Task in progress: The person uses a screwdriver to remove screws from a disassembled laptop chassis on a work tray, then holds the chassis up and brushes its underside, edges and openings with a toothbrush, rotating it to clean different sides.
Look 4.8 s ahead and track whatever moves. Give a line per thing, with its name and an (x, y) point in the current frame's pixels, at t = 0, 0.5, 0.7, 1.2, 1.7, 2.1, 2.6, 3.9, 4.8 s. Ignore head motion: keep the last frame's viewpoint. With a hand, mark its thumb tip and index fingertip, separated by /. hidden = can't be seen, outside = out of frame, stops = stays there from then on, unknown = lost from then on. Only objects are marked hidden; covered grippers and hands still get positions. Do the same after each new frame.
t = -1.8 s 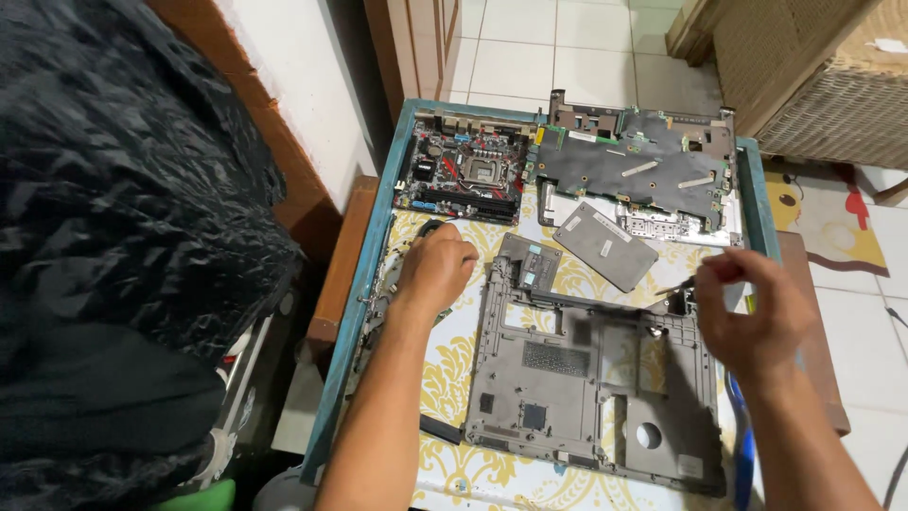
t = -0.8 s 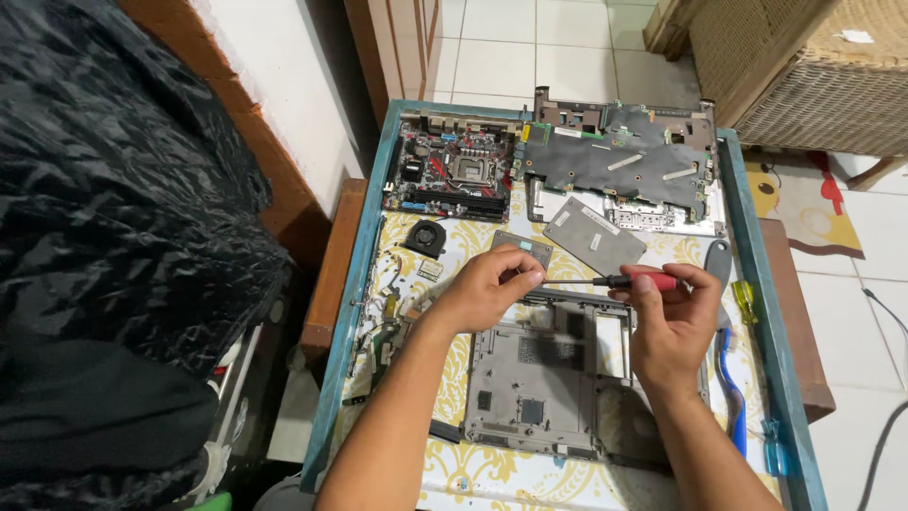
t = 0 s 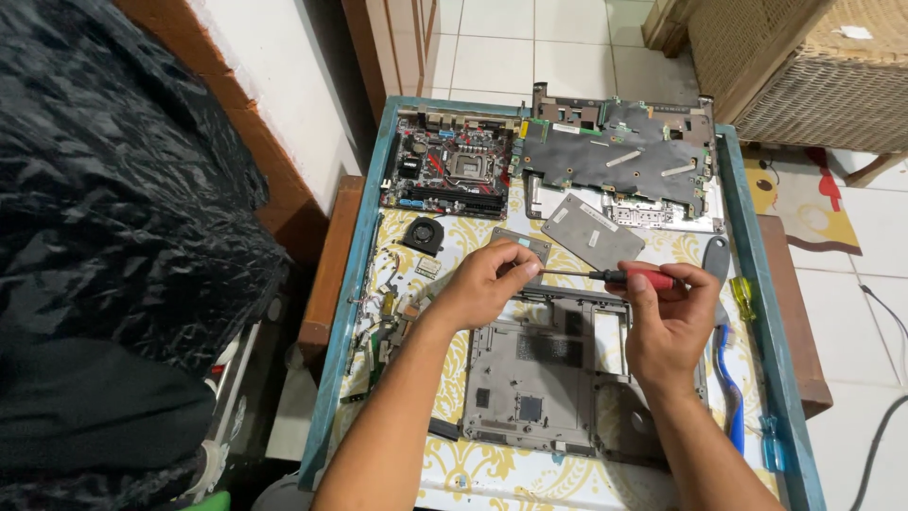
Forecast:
red-handled screwdriver: (617, 277) (615, 276) (610, 277) (597, 274) (600, 273) (606, 269) stops
small dark hinge cap: hidden hidden hidden hidden hidden (503, 268) (496, 273) (511, 308) hidden
left hand: (533, 269)/(536, 273) (531, 264)/(535, 272) (531, 262)/(531, 269) (525, 254)/(528, 261) (502, 262)/(513, 247) (498, 274)/(508, 259) (490, 288)/(496, 268) (495, 301)/(504, 284) (513, 312)/(509, 299)
right hand: (640, 276)/(671, 268) (640, 280)/(671, 273) (626, 288)/(663, 281) (623, 275)/(634, 272) (629, 273)/(638, 271) stops

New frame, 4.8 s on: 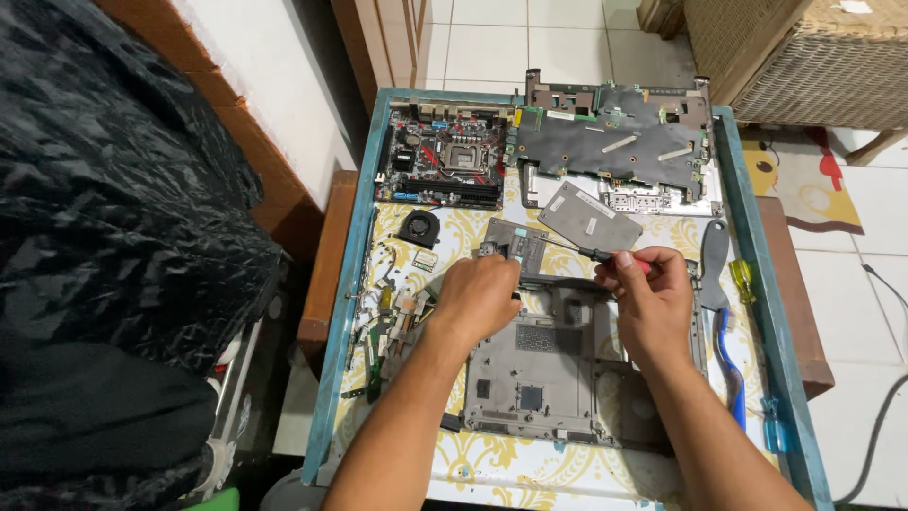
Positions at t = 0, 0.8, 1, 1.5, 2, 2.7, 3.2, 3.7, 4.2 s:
red-handled screwdriver: (602, 255) (605, 255) (603, 255) (603, 257) (602, 256) (593, 260) (550, 243) (531, 240) (512, 232)
left hand: (509, 303)/(505, 290) (479, 274)/(486, 254) (491, 275)/(489, 256) (493, 271)/(493, 243) (493, 264)/(500, 249) stops
right hand: (625, 254)/(639, 253) (627, 254)/(641, 253) (629, 254)/(641, 253) (625, 255)/(640, 254) (624, 257)/(637, 255) (613, 261)/(634, 256) (556, 241)/(577, 231) (532, 242)/(546, 224) (502, 234)/(499, 205)

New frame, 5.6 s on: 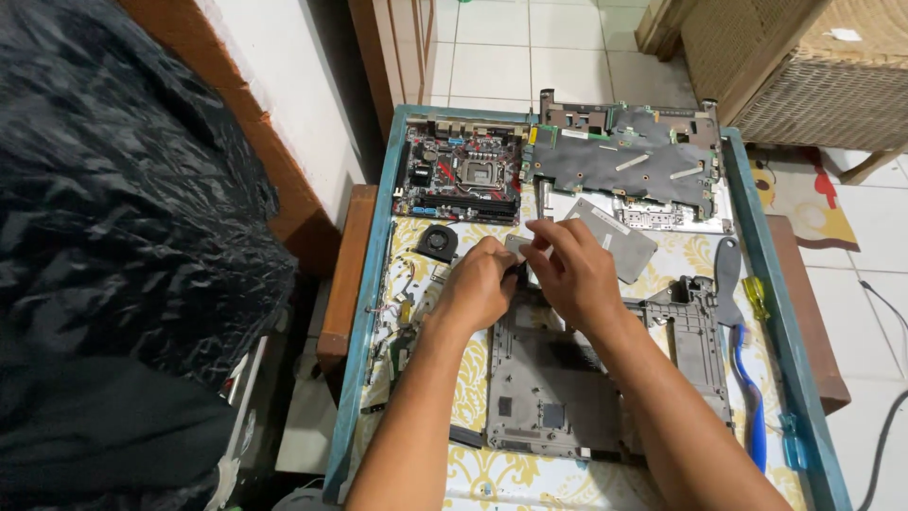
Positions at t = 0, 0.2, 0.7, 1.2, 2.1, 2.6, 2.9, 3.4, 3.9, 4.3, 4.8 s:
red-handled screwdriver: (541, 250) (535, 250) (541, 246) (539, 244) (539, 241) (541, 248) (534, 243) (534, 239) (637, 271) (694, 286) (667, 294)
left hand: (517, 282)/(518, 268) (514, 281)/(516, 262) (513, 281)/(511, 267) (533, 273)/(533, 248) (532, 258)/(538, 242) (537, 265)/(540, 247) (531, 262)/(539, 245) (478, 247)/(495, 229) (443, 255)/(434, 231) (451, 263)/(435, 230) (446, 268)/(434, 230)
right hand: (530, 246)/(527, 218) (535, 245)/(521, 215) (537, 242)/(540, 217) (535, 239)/(538, 228) (542, 242)/(537, 225) (534, 246)/(542, 234) (532, 249)/(536, 228) (533, 247)/(540, 225) (633, 261)/(645, 238) (694, 276)/(704, 264) (664, 283)/(680, 269)

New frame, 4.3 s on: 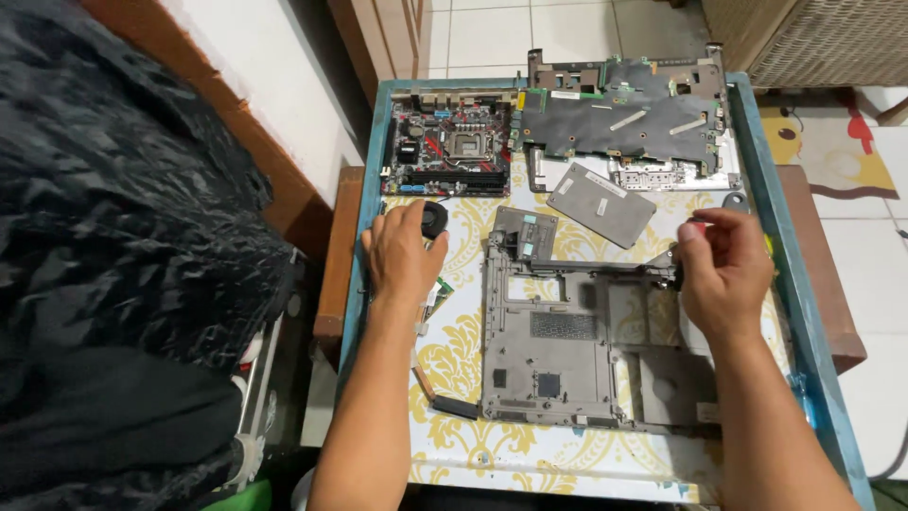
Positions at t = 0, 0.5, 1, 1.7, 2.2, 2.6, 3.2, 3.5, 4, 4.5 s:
red-handled screwdriver: (691, 241) (662, 252) (643, 256) (735, 222) (744, 243) (725, 250) (719, 247) (726, 274) hidden hidden
laptop bottom chassis: (602, 348) (602, 348) (602, 348) (602, 348) (602, 348) (605, 335) (596, 324) (599, 330) (609, 337) (599, 346)
small gray cover plate with teal labels: (525, 236) (525, 236) (525, 236) (525, 236) (525, 236) (525, 236) (525, 236) (525, 236) (525, 236) (589, 234)
left hand: (442, 236)/(423, 204) (437, 242)/(422, 204) (411, 239)/(409, 227) (441, 275)/(440, 260) (511, 275)/(481, 284) (501, 278)/(479, 288) (492, 271)/(476, 279) (488, 282)/(474, 288) (492, 277)/(473, 278) (533, 267)/(546, 209)
right hand: (690, 231)/(700, 217) (658, 240)/(675, 225) (637, 247)/(654, 231) (740, 216)/(743, 203) (721, 235)/(743, 233) (706, 253)/(727, 245) (700, 250)/(715, 239) (726, 256)/(736, 252) (727, 268)/(738, 255) (717, 261)/(721, 245)

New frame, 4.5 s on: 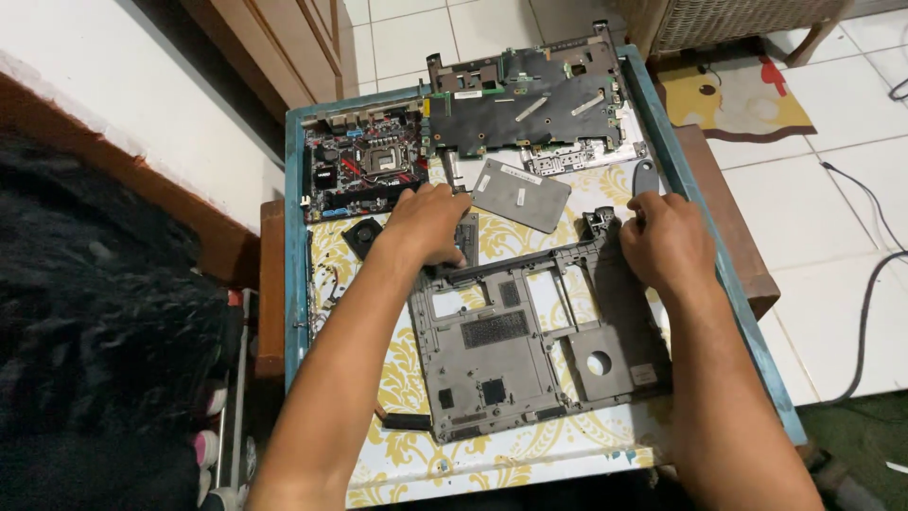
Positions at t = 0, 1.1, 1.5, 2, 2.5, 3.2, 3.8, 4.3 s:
laptop bottom chassis: (536, 334) (536, 334) (540, 325) (518, 288) (547, 215) (577, 273) (541, 181) (445, 191)
small gray cover plate with teal labels: (463, 238) (487, 190) stops
left hand: (461, 268)/(464, 208) (467, 203)/(453, 201) (439, 289)/(414, 304) (389, 244)/(396, 257) (380, 244)/(403, 254) (417, 248)/(436, 266) (334, 253)/(418, 221) (356, 239)/(390, 212)
right hand: (632, 228)/(634, 212) (618, 229)/(633, 200) (617, 224)/(628, 199) (650, 181)/(657, 161) (556, 246)/(528, 246) (507, 286)/(490, 291) (642, 171)/(631, 197) (654, 209)/(671, 202)

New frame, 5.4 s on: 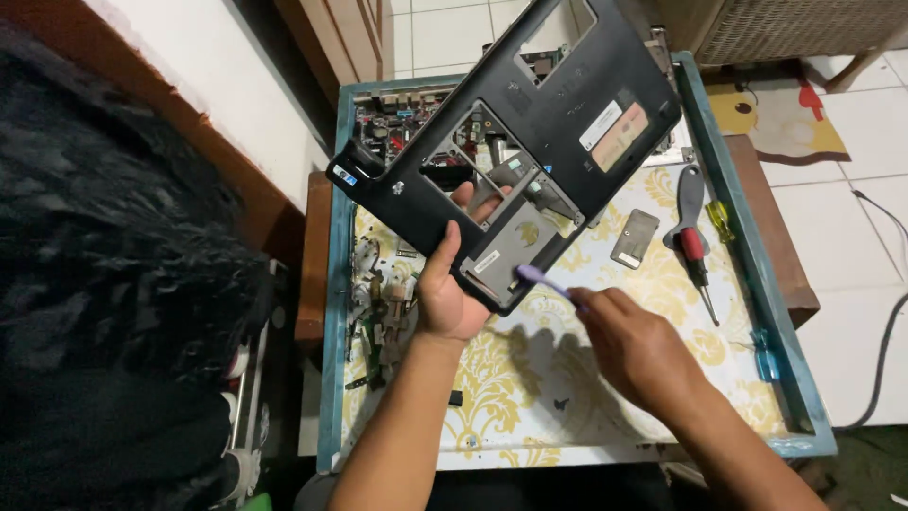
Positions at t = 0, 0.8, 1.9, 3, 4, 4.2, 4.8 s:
laptop bottom chassis: (518, 142) (544, 166) (573, 193) (556, 187) (464, 161) (461, 162) (497, 163)
blue and purple toothbrush: (558, 288) (513, 323) (536, 310) (528, 317) (520, 332) (520, 329) (543, 299)
left hand: (453, 230)/(469, 188) (442, 234)/(494, 232) (464, 237)/(521, 242) (416, 251)/(518, 249) (336, 251)/(414, 217) (337, 252)/(413, 219) (366, 254)/(464, 225)
right hand: (583, 321)/(571, 295) (566, 361)/(542, 336) (575, 344)/(570, 324) (562, 354)/(553, 340) (556, 357)/(551, 337) (561, 354)/(553, 336) (581, 334)/(579, 327)

